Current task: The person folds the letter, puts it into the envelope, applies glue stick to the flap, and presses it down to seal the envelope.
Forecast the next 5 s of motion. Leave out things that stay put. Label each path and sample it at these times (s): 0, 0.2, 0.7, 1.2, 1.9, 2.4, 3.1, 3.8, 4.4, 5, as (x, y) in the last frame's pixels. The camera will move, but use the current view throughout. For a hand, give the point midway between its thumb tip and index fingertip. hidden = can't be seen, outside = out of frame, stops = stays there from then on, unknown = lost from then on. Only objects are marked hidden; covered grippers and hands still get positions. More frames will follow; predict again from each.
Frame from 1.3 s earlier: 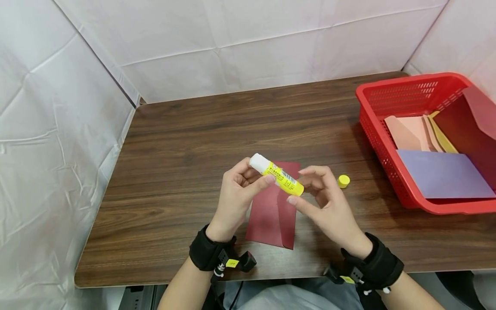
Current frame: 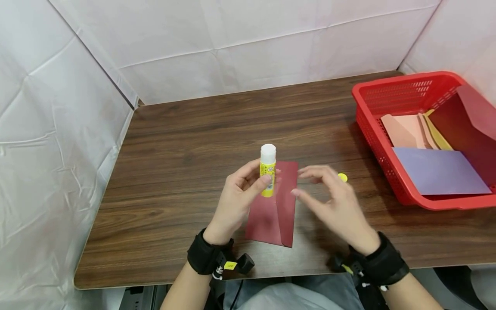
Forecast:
yellow and white glue stick: (267, 171) (266, 173) (261, 176) (262, 177) (270, 181) (270, 182) (269, 185) (271, 189) (272, 190) (263, 185)
yellow glue stick cap: (343, 177) (343, 177) (340, 178) (330, 163) (301, 166) (298, 170) (290, 179) (292, 184) (294, 185) (280, 175)
left hand: (275, 168) (271, 171) (266, 176) (267, 177) (275, 181) (275, 182) (276, 186) (279, 189) (281, 192) (267, 186)
right hand: (299, 185) (326, 174) (330, 173) (328, 159) (302, 161) (299, 167) (292, 178) (292, 183) (293, 185) (281, 176)

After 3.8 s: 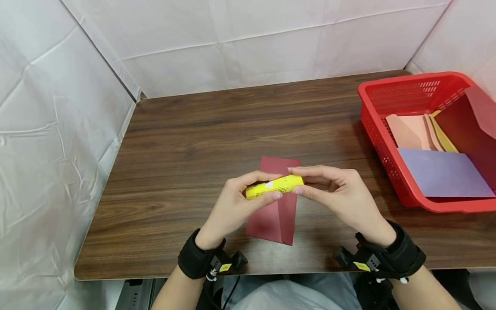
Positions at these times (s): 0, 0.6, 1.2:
yellow glue stick cap: (296, 183) (297, 184) (283, 174)
left hand: (281, 187) (283, 190) (269, 184)
right hand: (294, 181) (295, 184) (283, 174)

